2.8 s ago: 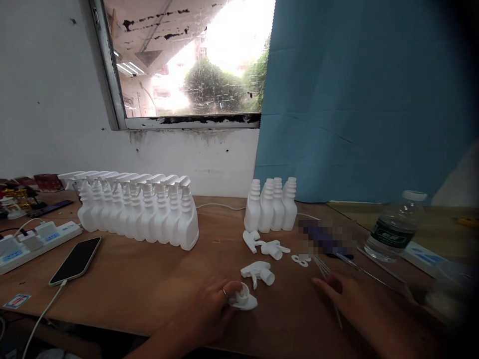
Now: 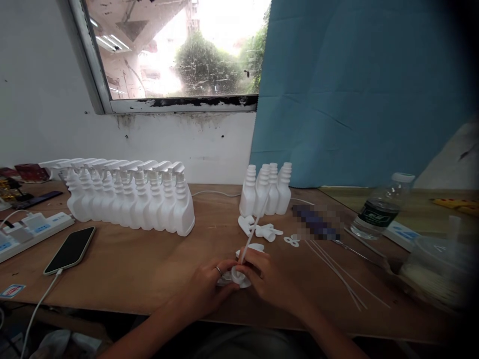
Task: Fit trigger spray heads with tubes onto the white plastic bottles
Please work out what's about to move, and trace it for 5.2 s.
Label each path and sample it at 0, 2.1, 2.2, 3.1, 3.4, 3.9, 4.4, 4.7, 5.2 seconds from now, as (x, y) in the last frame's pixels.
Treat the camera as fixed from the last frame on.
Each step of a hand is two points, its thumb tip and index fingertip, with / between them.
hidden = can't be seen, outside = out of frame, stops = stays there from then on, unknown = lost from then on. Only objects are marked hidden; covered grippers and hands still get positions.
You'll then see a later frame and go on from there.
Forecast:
white trigger spray head: (237, 277) hidden (399, 247) (229, 177) (231, 177) (233, 180) stops
white plastic bottle: (248, 194) (236, 197) (240, 206) (229, 225) (230, 225) (230, 227) (232, 228) stops
thin translucent dip tube: (253, 229) hidden (301, 220) hidden hidden hidden hidden hidden hidden
left hand: (235, 286)/(240, 266) (229, 210)/(237, 190) (230, 216)/(241, 197) (228, 224)/(230, 201) (225, 177)/(224, 166) (230, 176)/(230, 174) (233, 178)/(231, 175) (234, 178)/(231, 174) (219, 184)/(217, 173)

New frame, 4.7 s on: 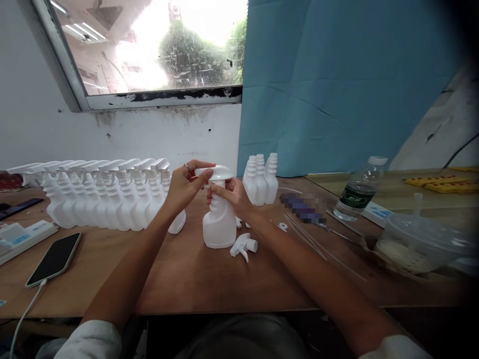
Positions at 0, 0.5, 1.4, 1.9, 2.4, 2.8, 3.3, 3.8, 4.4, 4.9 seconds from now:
white trigger spray head: (217, 175) (215, 175) (183, 171) (179, 169) stops
white trigger spray head: (243, 245) (243, 245) (243, 245) (243, 245) (243, 245) (246, 245) (235, 242) (228, 253) (226, 258) (229, 258)
white plastic bottle: (219, 221) (220, 223) (191, 212) (186, 211) stops
small white ring gasket: hidden hidden hidden hidden (276, 229) (276, 229) (271, 240) (264, 235) (227, 251) (228, 251)
left hand: (216, 172)/(215, 168) (202, 179)/(200, 168) (222, 230)/(228, 224) (216, 226)/(220, 217) (225, 231)/(226, 222) (245, 270)/(254, 245) (231, 249)/(235, 240) (218, 254)/(226, 248) (217, 262)/(227, 246) (222, 267)/(230, 257)
right hand: (215, 187)/(213, 185) (212, 188)/(211, 186) (177, 185)/(184, 185) (176, 188)/(184, 182) (241, 190)/(243, 176) (284, 235)/(276, 230) (274, 241)/(272, 245) (269, 237)/(267, 239) (238, 266)/(229, 260) (233, 267)/(226, 256)

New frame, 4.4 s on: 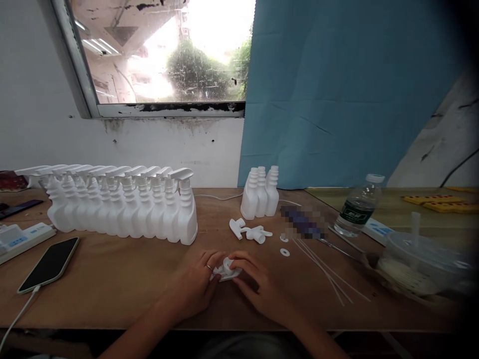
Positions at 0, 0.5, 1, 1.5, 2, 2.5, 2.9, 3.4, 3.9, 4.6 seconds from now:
thin translucent dip tube: hidden hidden hidden hidden (313, 256) (284, 236) (253, 215) (244, 223) (237, 218) (221, 233)
left hand: (218, 274)/(229, 257) (223, 279)/(231, 268) (223, 277)/(233, 268) (221, 278)/(232, 268) (221, 277)/(226, 269) (220, 279)/(225, 258) (221, 281)/(226, 259) (220, 281)/(228, 258) (220, 282)/(228, 257) (223, 281)/(225, 266)
right hand: (240, 278)/(231, 271) (234, 279)/(228, 268) (234, 278)/(226, 270) (232, 282)/(220, 263) (307, 253)/(306, 255) unknown

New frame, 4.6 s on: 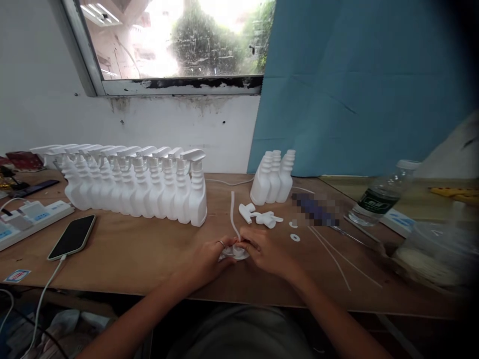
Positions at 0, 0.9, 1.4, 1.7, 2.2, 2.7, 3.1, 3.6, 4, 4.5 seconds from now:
white trigger spray head: (237, 250) outside (415, 227) (372, 206) (310, 176) (251, 173) (256, 173) (255, 173) stops
white plastic bottle: (261, 182) (263, 181) (246, 174) (246, 181) (261, 213) (247, 226) (248, 226) (247, 226) (246, 228) (244, 227)
thin translucent dip tube: (233, 216) (355, 189) hidden hidden hidden hidden hidden hidden hidden hidden
left hand: (233, 262)/(236, 248) (278, 184)/(258, 168) (243, 186)/(245, 168) (237, 192)/(246, 173) (251, 228)/(265, 211) (244, 233)/(248, 213) (258, 171)/(255, 162) (253, 173)/(251, 168) stops
right hand: (239, 240)/(246, 250) (418, 241)/(473, 247) unknown

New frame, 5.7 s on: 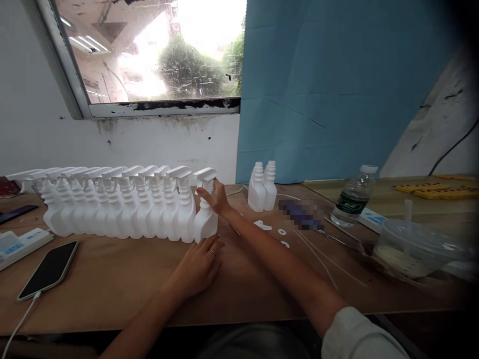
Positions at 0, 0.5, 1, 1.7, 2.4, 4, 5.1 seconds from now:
white trigger spray head: hidden hidden (237, 222) (235, 259) (231, 274) (235, 274) (231, 272)
thin translucent dip tube: hidden hidden hidden (318, 259) (318, 259) (306, 251) (233, 222)
small white ring gasket: (285, 244) (285, 244) (285, 244) (262, 261) (235, 267) hidden hidden
left hand: (219, 260)/(226, 246) (221, 251)/(220, 230) unknown
right hand: (196, 189)/(202, 187) (205, 175)/(195, 182) (252, 183)/(245, 191) (266, 261)/(260, 266) (243, 283)/(233, 270) (319, 263)/(318, 269) (233, 249)/(234, 251)

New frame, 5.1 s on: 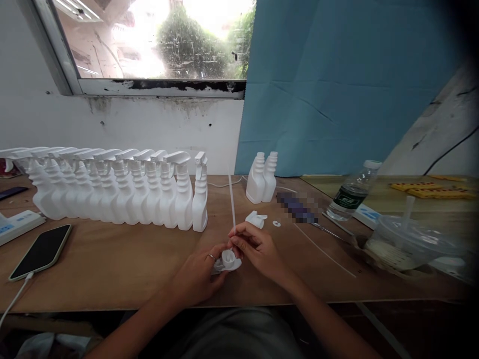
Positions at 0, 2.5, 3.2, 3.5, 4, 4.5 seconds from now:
white trigger spray head: (228, 260) (353, 204) (248, 177) (249, 179) (253, 179) (252, 180)
white plastic bottle: (256, 182) (261, 215) (242, 236) (242, 238) (249, 239) (250, 241)
thin translucent dip tube: (233, 211) (316, 214) hidden hidden hidden hidden
left hand: (224, 272)/(231, 249) (234, 225)/(250, 204) (241, 181)/(240, 164) (240, 178)/(241, 171) stops
right hand: (231, 238)/(231, 240) (318, 210)/(320, 199) (245, 191)/(244, 181) (245, 196)/(244, 181) (247, 198)/(243, 186) (251, 196)/(245, 185)

